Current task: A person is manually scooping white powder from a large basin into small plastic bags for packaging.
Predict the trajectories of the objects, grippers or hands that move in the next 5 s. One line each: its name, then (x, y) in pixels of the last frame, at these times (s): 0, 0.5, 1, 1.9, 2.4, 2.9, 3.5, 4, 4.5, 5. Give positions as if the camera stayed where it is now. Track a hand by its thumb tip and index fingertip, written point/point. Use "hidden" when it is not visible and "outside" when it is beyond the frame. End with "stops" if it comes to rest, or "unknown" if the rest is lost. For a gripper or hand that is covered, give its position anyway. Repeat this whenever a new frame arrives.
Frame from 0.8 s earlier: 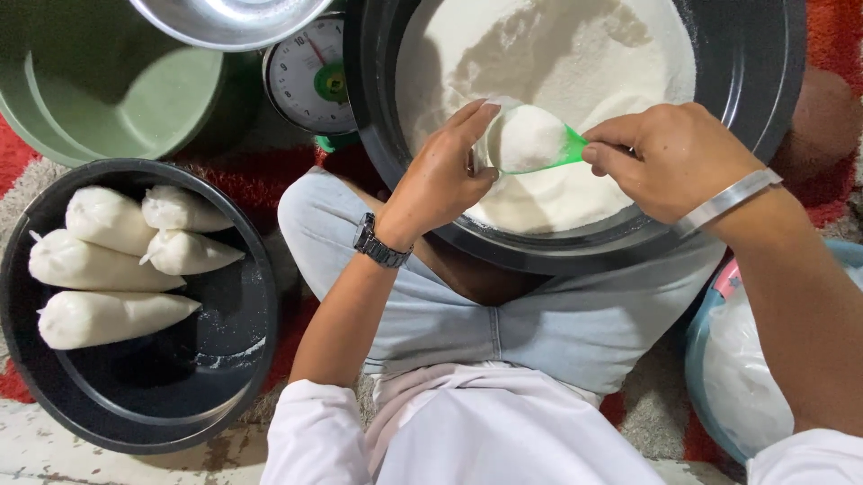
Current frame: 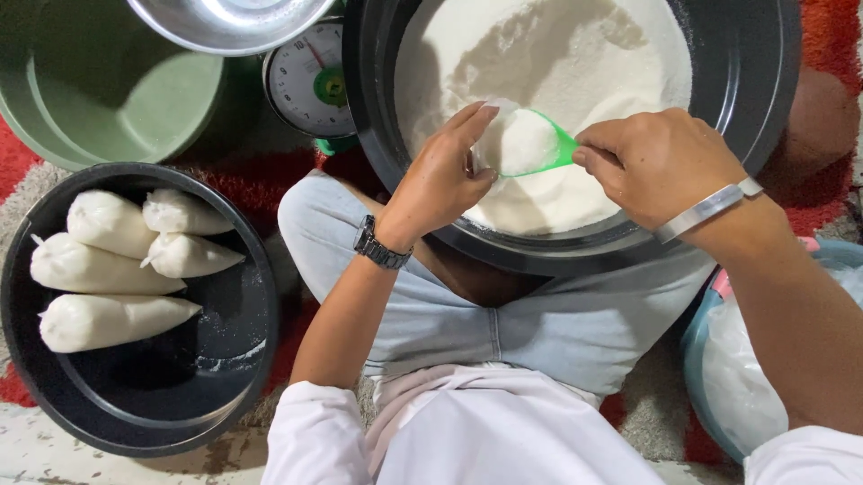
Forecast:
green plastic scoop: (542, 145) (539, 142) (539, 146) (537, 146) (536, 151) (531, 148) (519, 140) (551, 111) (526, 81) (641, 33)
small clear plastic bag: (491, 136) (491, 135) (492, 138) (493, 138) (493, 141) (493, 143) (478, 151) (485, 145) stops
left hand: (484, 178)/(494, 110) (486, 178)/(496, 113) (486, 178)/(494, 111) (482, 179)/(495, 113) (483, 179)/(496, 113) (484, 178)/(496, 115) (478, 165)/(471, 103) (474, 165)/(470, 103) (475, 171)/(478, 101) (470, 178)/(481, 108)
right hand: (587, 153)/(590, 152) (585, 152)/(585, 143) (584, 155)/(589, 148) (583, 158)/(586, 149) (579, 163)/(590, 159) (576, 160)/(587, 156) (561, 175)/(563, 147) (559, 158)/(584, 110) (539, 128)/(553, 81) (657, 76)/(662, 52)

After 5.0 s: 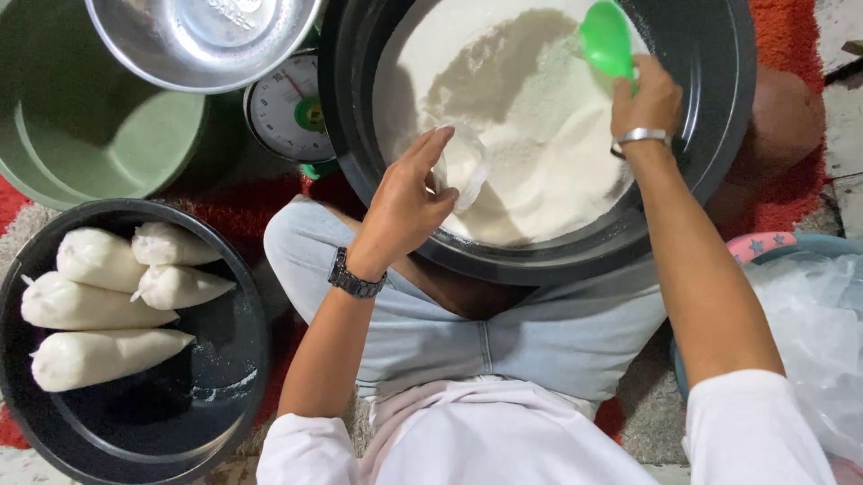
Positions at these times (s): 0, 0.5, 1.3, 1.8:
green plastic scoop: (608, 44) (523, 129) (536, 148) (503, 160)
right hand: (627, 84)/(630, 61) (551, 146)/(549, 149) (595, 164)/(581, 151) (549, 168)/(546, 155)

